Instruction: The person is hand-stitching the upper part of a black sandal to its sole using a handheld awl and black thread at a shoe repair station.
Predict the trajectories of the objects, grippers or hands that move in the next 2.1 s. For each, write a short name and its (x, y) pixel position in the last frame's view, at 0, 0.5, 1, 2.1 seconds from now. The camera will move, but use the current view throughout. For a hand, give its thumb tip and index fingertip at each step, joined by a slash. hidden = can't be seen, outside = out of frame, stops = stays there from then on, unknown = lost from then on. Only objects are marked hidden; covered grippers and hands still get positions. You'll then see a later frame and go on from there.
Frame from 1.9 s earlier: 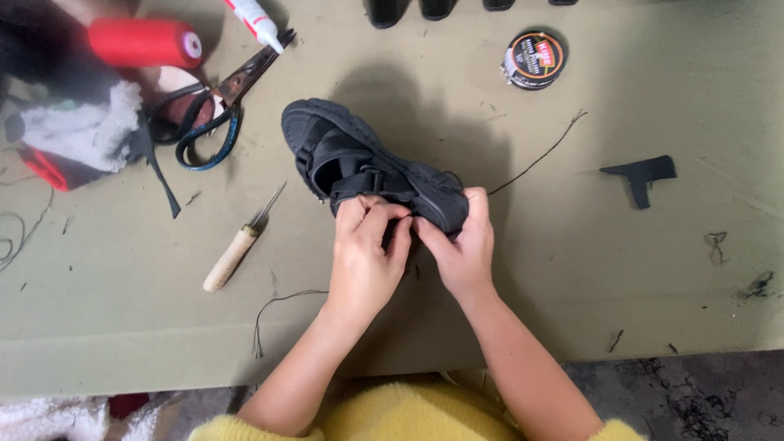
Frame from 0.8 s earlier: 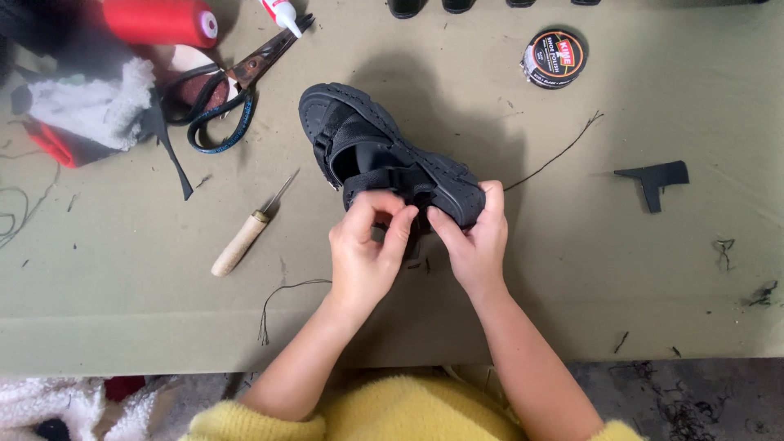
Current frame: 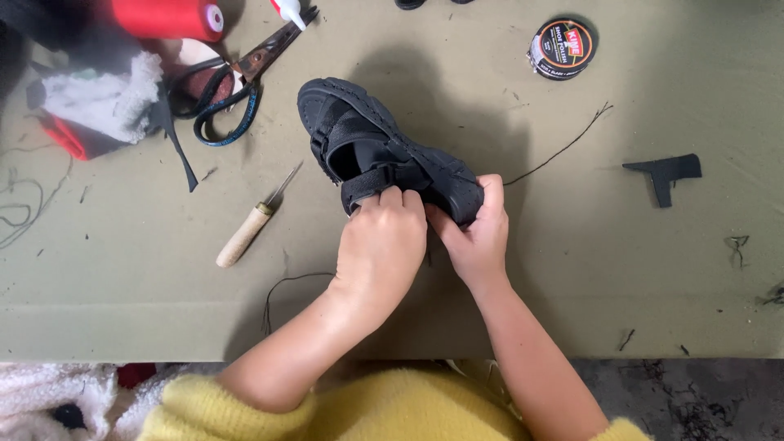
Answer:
black sandal: (386, 152) (385, 153) (380, 154) (373, 172)
left hand: (398, 212)/(402, 217) (405, 210)/(394, 227) (408, 213)/(403, 215) outside/(11, 332)

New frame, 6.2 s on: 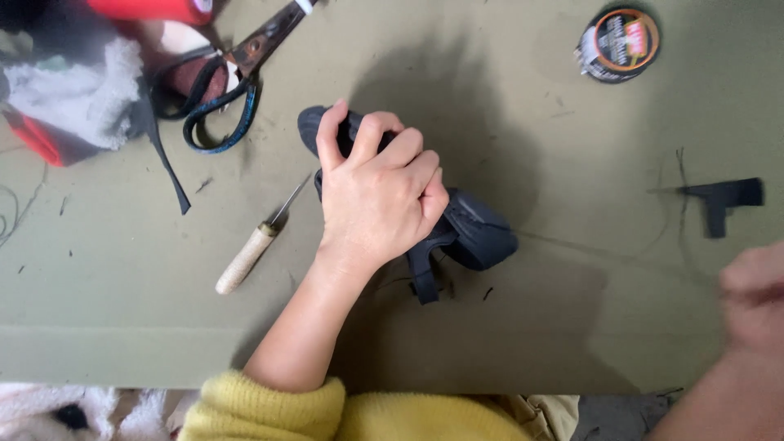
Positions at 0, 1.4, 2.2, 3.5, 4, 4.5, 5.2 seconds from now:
black sandal: (423, 208) (414, 200) (430, 179) (414, 222) (423, 239) (419, 239) (427, 239)
black stitching thread: (600, 252) (490, 169) (496, 150) (479, 168) (487, 169) (487, 169) (497, 173)
left hand: (422, 164)/(417, 181) (413, 327)/(357, 280) (466, 332)/(427, 340) (453, 363)/(454, 357) (383, 263)/(354, 191) (379, 247)/(354, 191) (383, 244)/(359, 199)
right hand: (783, 276)/(783, 297) (475, 255)/(504, 225) (500, 217)/(512, 198) (482, 257)/(509, 214) (492, 269)/(491, 221) (506, 254)/(515, 243) (532, 244)/(533, 252)

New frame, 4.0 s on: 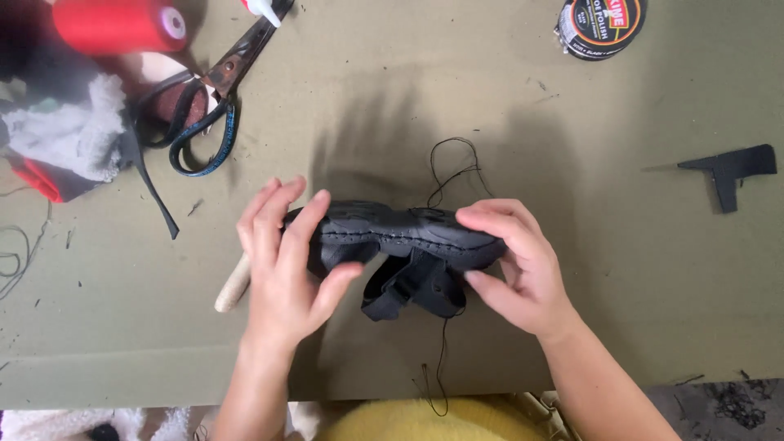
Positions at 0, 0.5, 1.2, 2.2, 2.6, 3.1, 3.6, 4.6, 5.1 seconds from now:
black stitching thread: (453, 165) (453, 165) (465, 170) (464, 169) (472, 168) (481, 170) (484, 170) (485, 173) (518, 194)
left hand: (352, 274)/(319, 203) (348, 258)/(322, 203) (352, 255)/(327, 211) (348, 254)/(325, 214) (351, 253)/(328, 216) (354, 253)/(329, 216) (353, 253)/(330, 216) (355, 253)/(328, 215) (363, 260)/(328, 212)
right hand: (472, 268)/(466, 220) (484, 252)/(493, 240) (510, 240)/(513, 248) (502, 262)/(516, 264) (503, 257)/(517, 261) (505, 255)/(517, 260) (516, 253)/(531, 259) (517, 248)/(530, 255) (571, 229)/(567, 243)

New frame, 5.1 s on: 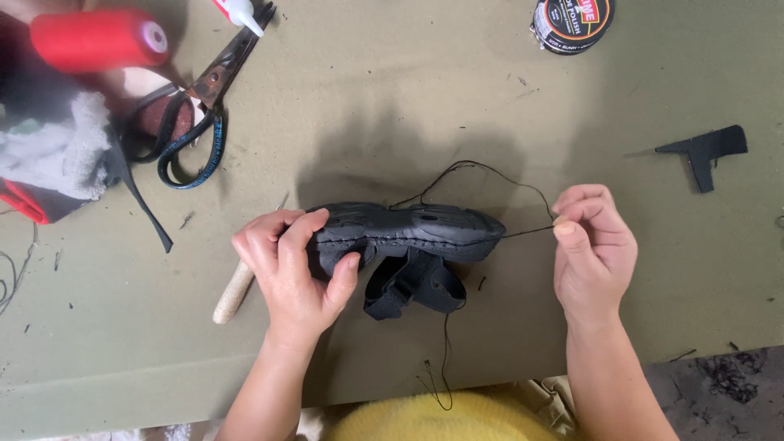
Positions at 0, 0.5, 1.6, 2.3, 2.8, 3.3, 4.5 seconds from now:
black sandal: (397, 243) (387, 285) (351, 341) (339, 315) (341, 295) (352, 288) (325, 270)
wooden-handled awl: (239, 282) (239, 282) (239, 282) (239, 282) (239, 282) (239, 282) (251, 258)
black stitching thread: (508, 181) (525, 275) (510, 292) (595, 238) (564, 300) stops
left hand: (363, 256)/(325, 212) (355, 271)/(322, 220) (316, 288)/(304, 226) (266, 258)/(271, 215) (277, 247)/(242, 203) (272, 246)/(219, 208) (253, 271)/(236, 251)
right hand: (560, 214)/(557, 228) (596, 201)/(607, 183) (600, 186)/(619, 164) (783, 182)/(762, 166) (657, 196)/(626, 175) (459, 267)/(461, 215) (482, 305)/(475, 292)

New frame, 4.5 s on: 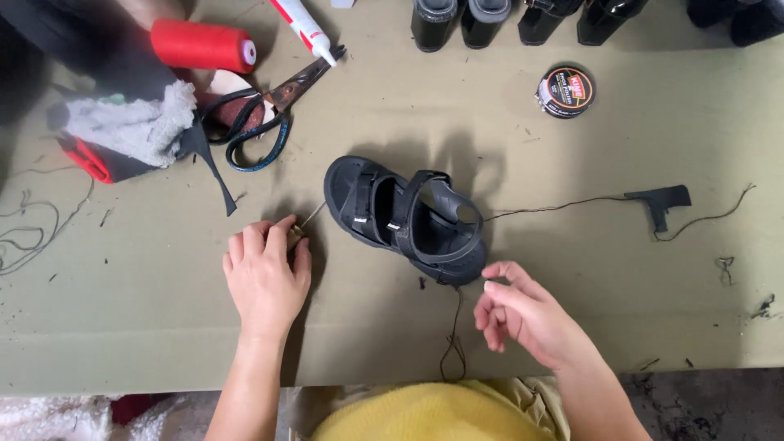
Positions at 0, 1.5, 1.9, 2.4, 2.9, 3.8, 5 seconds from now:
black sandal: (407, 220) (407, 220) (407, 220) (407, 220) (407, 220) (390, 216) (255, 57)
wooden-handled awl: (295, 233) (283, 226) (282, 229) (263, 242) (458, 388) (320, 186) (377, 228)
black stitching thread: (576, 202) (559, 204) (574, 264) (579, 281) (579, 267) (578, 212) (427, 266)
left hand: (299, 241)/(289, 221) (287, 234)/(278, 211) (284, 238)/(278, 214) (281, 245)/(280, 227) (473, 406)/(481, 402) (340, 182)/(347, 150) (387, 224)/(425, 221)
right hand: (491, 289)/(485, 280) (432, 322)/(436, 345) (721, 301)/(702, 317) (770, 339)/(741, 331) unknown

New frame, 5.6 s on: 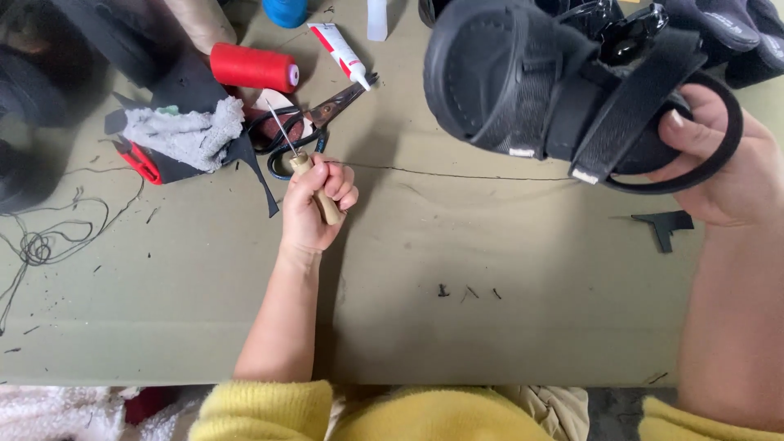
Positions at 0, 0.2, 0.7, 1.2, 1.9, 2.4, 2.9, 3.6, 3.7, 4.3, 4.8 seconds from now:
black sandal: (576, 98) (567, 119) (536, 173) (523, 187) (665, 98) (519, 171) (415, 222) (403, 237) (402, 238) (400, 227) (366, 211)
wooden-handled awl: (306, 172) (298, 172) (304, 177) (322, 181) (306, 174) (295, 170) (303, 173) (330, 171) (330, 170) (334, 169) (421, 218)
black stitching thread: (453, 175) (430, 171) (384, 181) (388, 190) (523, 206) (587, 215) (608, 243) (542, 274) (558, 276) (574, 270) (574, 270)
left hand: (326, 166)/(321, 184) (323, 167)/(321, 183) (332, 176)/(327, 190) (350, 188)/(344, 199) (329, 174)/(343, 164) (315, 165)/(328, 137) (322, 165)/(334, 141) (340, 191)/(353, 163) (341, 192)/(354, 163) (340, 192)/(356, 164) (423, 214)/(442, 174)
right hand: (665, 121)/(630, 92) (655, 134)/(630, 99) (619, 168)/(600, 141) (596, 179)/(586, 154) (703, 145)/(687, 115) (693, 226)/(652, 220) (463, 261)/(452, 270) (615, 315)/(599, 296) (651, 307)/(638, 287) (401, 302)/(419, 231) (393, 305)/(400, 268)

